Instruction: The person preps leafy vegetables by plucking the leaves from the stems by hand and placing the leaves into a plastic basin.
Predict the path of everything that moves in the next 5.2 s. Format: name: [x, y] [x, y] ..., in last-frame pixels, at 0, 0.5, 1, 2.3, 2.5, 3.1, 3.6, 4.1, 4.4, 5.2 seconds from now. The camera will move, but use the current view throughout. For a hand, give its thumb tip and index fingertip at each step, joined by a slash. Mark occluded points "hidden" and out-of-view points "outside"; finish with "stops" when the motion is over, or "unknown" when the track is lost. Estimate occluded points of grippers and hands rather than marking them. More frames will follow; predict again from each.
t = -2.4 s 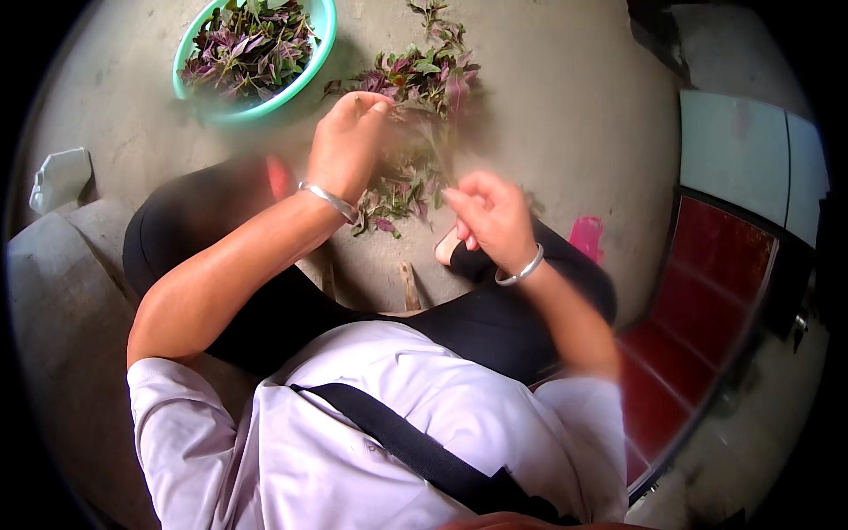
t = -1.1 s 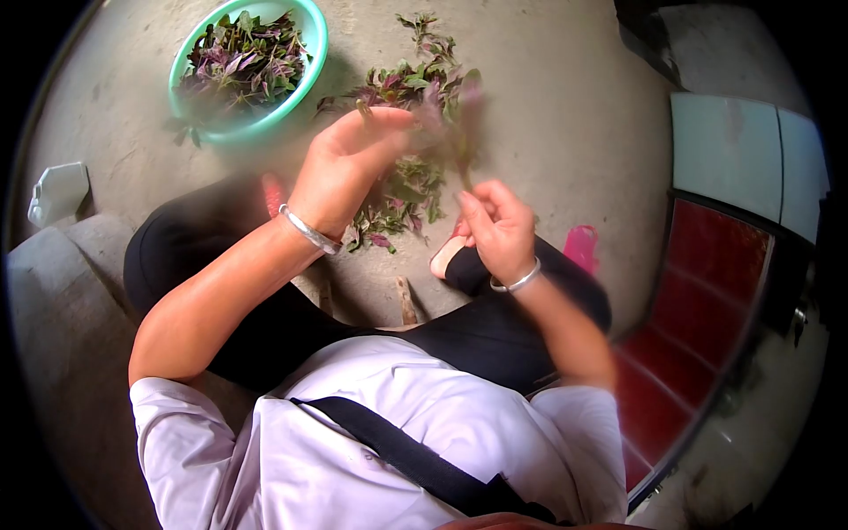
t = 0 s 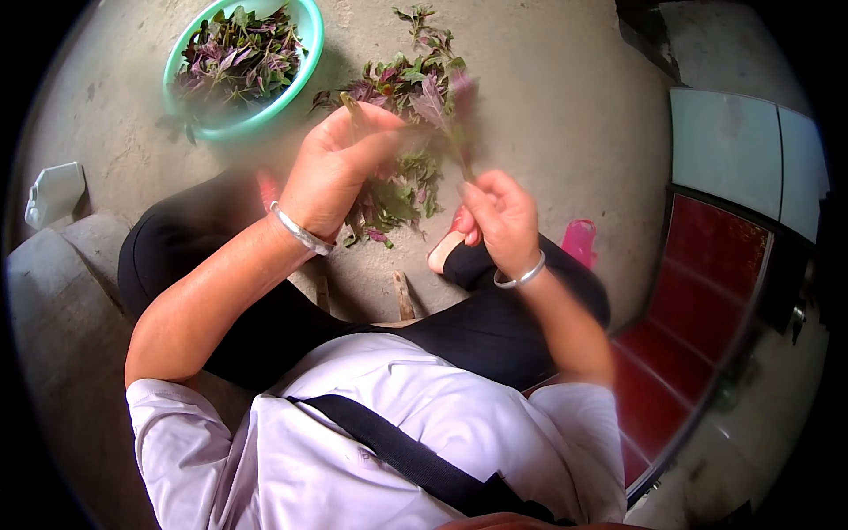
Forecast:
purple-green amaranth sprig: [450, 126] [457, 136] [452, 137] [415, 176] [412, 177] [415, 203] [433, 235] [517, 191] [543, 178] [504, 189]
left hand: [398, 137]/[402, 127] [402, 156]/[414, 140] [402, 149]/[425, 130] [395, 109]/[382, 131] [391, 106]/[383, 125] [425, 169]/[439, 150] [426, 252]/[447, 181] [437, 276]/[479, 211] [437, 227]/[466, 166] [376, 265]/[392, 223]
right hand: [467, 188]/[465, 197] [473, 186]/[458, 198] [472, 187]/[455, 198] [472, 205]/[463, 230] [473, 205]/[465, 231] [436, 208]/[424, 226] [437, 229]/[419, 239] [439, 255]/[426, 247] [545, 202]/[541, 193] [424, 168]/[428, 159]

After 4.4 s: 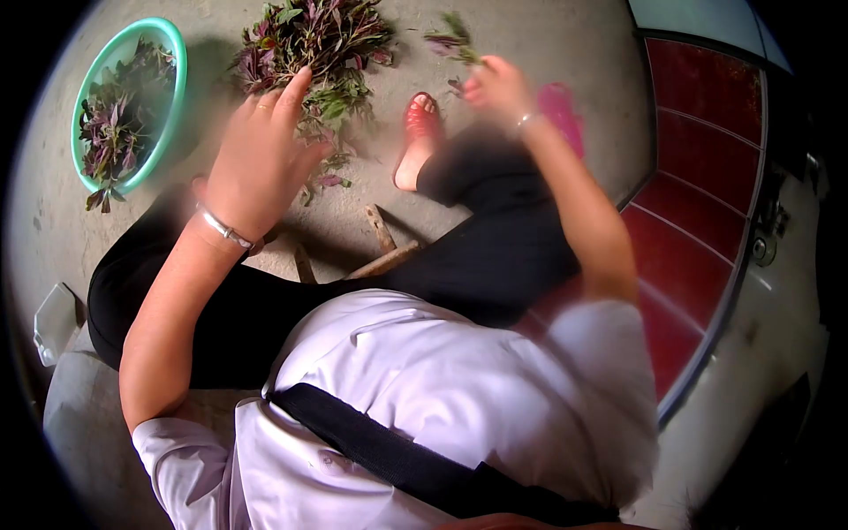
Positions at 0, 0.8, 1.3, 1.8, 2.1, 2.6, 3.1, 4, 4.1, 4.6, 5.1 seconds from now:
purple-green amaranth sprig: [454, 42] [429, 76] [429, 76] [429, 76] [429, 76] [429, 76] hidden hidden hidden hidden hidden
leafy amaranth stalk with green and purple leaves: hidden hidden hidden [248, 60] [250, 56] [219, 43] [222, 42] [222, 31] [221, 33] [223, 26] [248, 42]
left hand: [322, 151]/[313, 70] [291, 221]/[288, 169] [268, 215]/[276, 171] [256, 214]/[259, 170] [246, 213]/[249, 168] [200, 145]/[191, 136] [234, 89]/[248, 89] [217, 75]/[235, 63] [214, 79]/[235, 64] [222, 86]/[258, 67] [255, 102]/[266, 82]
right hand: [476, 69]/[469, 62] [341, 94]/[342, 83] [411, 73]/[413, 70] [243, 91]/[247, 80] [246, 93]/[254, 77] [228, 46]/[237, 47] [243, 83]/[249, 67] [334, 7]/outside [341, 3]/outside [324, 9]/[312, 15] [289, 68]/[279, 55]

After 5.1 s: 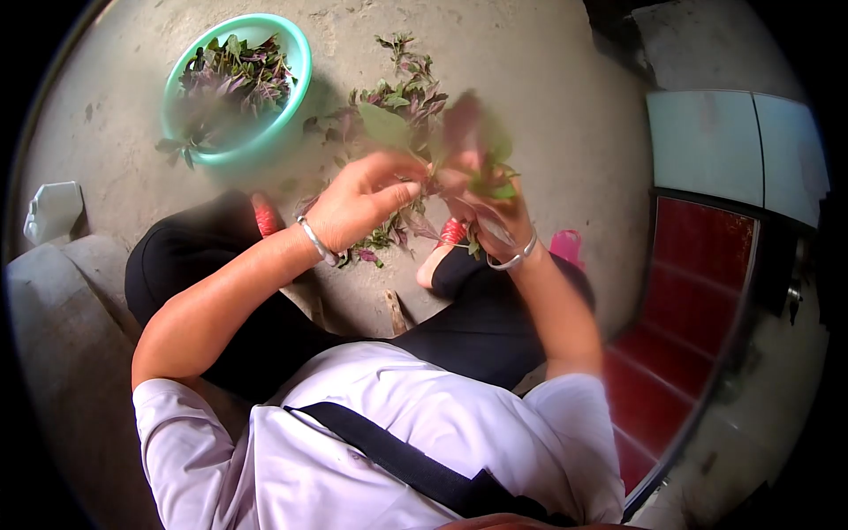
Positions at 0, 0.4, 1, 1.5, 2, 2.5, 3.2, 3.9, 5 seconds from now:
leafy amaranth stalk with green and purple leaves: [431, 143] [417, 135] [417, 142] [408, 141] [415, 144] [363, 126] [409, 126] [411, 136] [403, 145]
left hand: [418, 187]/[422, 174] [415, 173]/[411, 172] [402, 173]/[400, 169] [355, 184]/[343, 173] [415, 185]/[426, 161] [379, 172]/[386, 150] [416, 191]/[422, 175] [410, 195]/[418, 167] [406, 190]/[411, 164]
right hand: [456, 183]/[445, 165] [437, 178]/[432, 178] [439, 173]/[435, 178] [465, 182]/[477, 159] [442, 176]/[433, 165] [453, 173]/[449, 139] [445, 166]/[445, 144] [447, 166]/[452, 146] [464, 161]/[464, 135]

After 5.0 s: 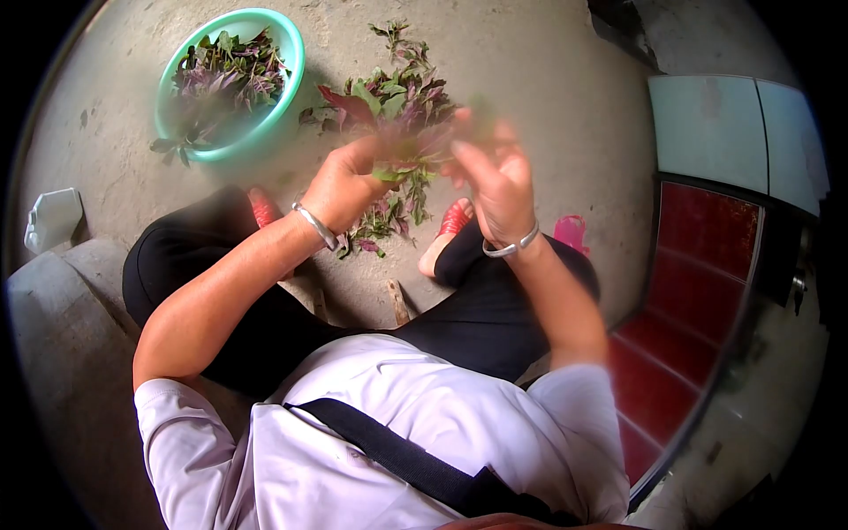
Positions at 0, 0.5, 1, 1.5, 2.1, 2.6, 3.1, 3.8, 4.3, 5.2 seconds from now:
leafy amaranth stalk with green and purple leaves: [400, 132] [394, 132] [398, 127] [394, 125] [507, 203] hidden hidden hidden hidden hidden
amaranth stalk with large green leaves: hidden hidden hidden hidden hidden [413, 102] [436, 99] [417, 78] [437, 56] [400, 74]
left hand: [402, 178]/[406, 150] [400, 183]/[403, 166] [386, 177]/[388, 165] [390, 187]/[390, 168] [388, 273]/[389, 251] [363, 254]/[371, 228] [376, 226]/[373, 211] [442, 118]/[440, 126] [453, 108]/[441, 111] [429, 100]/[446, 93]
right hand: [460, 146]/[459, 118] [467, 137]/[461, 126] [483, 131]/[474, 125] [399, 183]/[394, 183] [526, 215]/[535, 216] [394, 119]/[405, 132] [440, 123]/[441, 135] [440, 158]/[445, 162] [524, 114]/[498, 116] [492, 113]/[465, 108]

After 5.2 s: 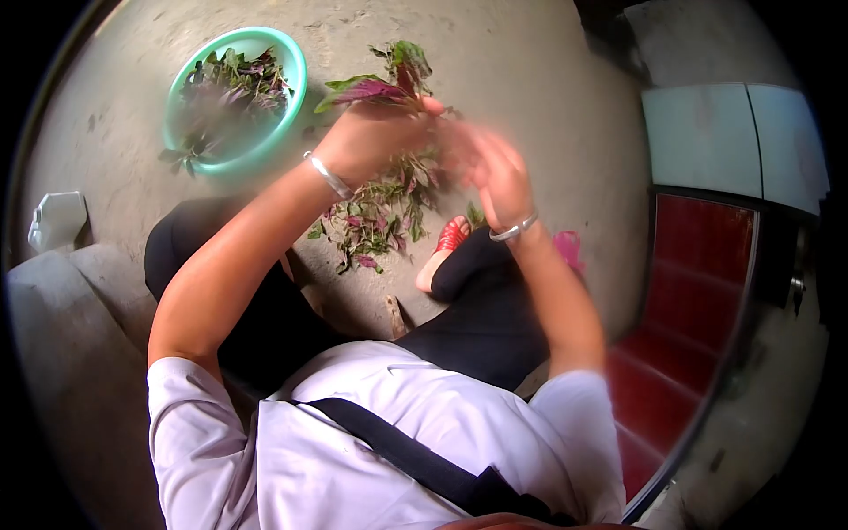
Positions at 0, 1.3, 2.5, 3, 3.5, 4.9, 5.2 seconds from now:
amaranth stalk with large green leaves: [395, 95] [422, 88] [408, 117] [434, 139] [441, 125] [495, 118] [498, 112]
left hand: [421, 119]/[437, 112] [427, 136]/[437, 120] [429, 139]/[426, 129] [407, 144]/[427, 124] [395, 133]/[416, 115] [423, 133]/[418, 126] [427, 143]/[425, 127]
right hand: [480, 130]/[455, 126] [445, 179]/[445, 146] [451, 159]/[444, 150] [457, 154]/[451, 144] [480, 189]/[502, 155] [524, 146]/[521, 138] [527, 147]/[527, 137]

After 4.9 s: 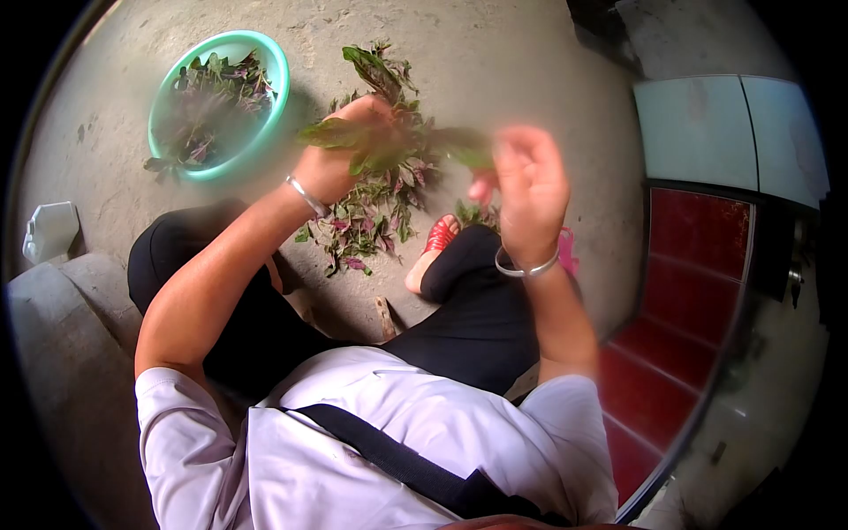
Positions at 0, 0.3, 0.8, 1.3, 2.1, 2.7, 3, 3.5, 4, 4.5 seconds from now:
amaranth stalk with large green leaves: [395, 130] [395, 122] [394, 110] [407, 109] [216, 171] [380, 167] [498, 184] [477, 187] [455, 190] [455, 190]
thin amaranth sprig: hidden hidden hidden hidden hidden hidden hidden hidden [395, 122] [376, 115]
left hand: [397, 135]/[392, 127] [401, 145]/[400, 129] [402, 149]/[411, 137] [404, 142]/[412, 145] [394, 154]/[404, 143] [392, 147]/[392, 148] [356, 127]/[360, 129] [390, 216]/[386, 206] [344, 260]/[351, 244] [353, 214]/[355, 205]
right hand: [501, 145]/[498, 137] [504, 146]/[504, 135] [508, 142]/[504, 135] [504, 144]/[498, 136] [440, 163]/[437, 140] [458, 155]/[450, 149] [516, 207]/[514, 205] [467, 192]/[464, 187] [399, 146]/[397, 138] [395, 139]/[392, 142]

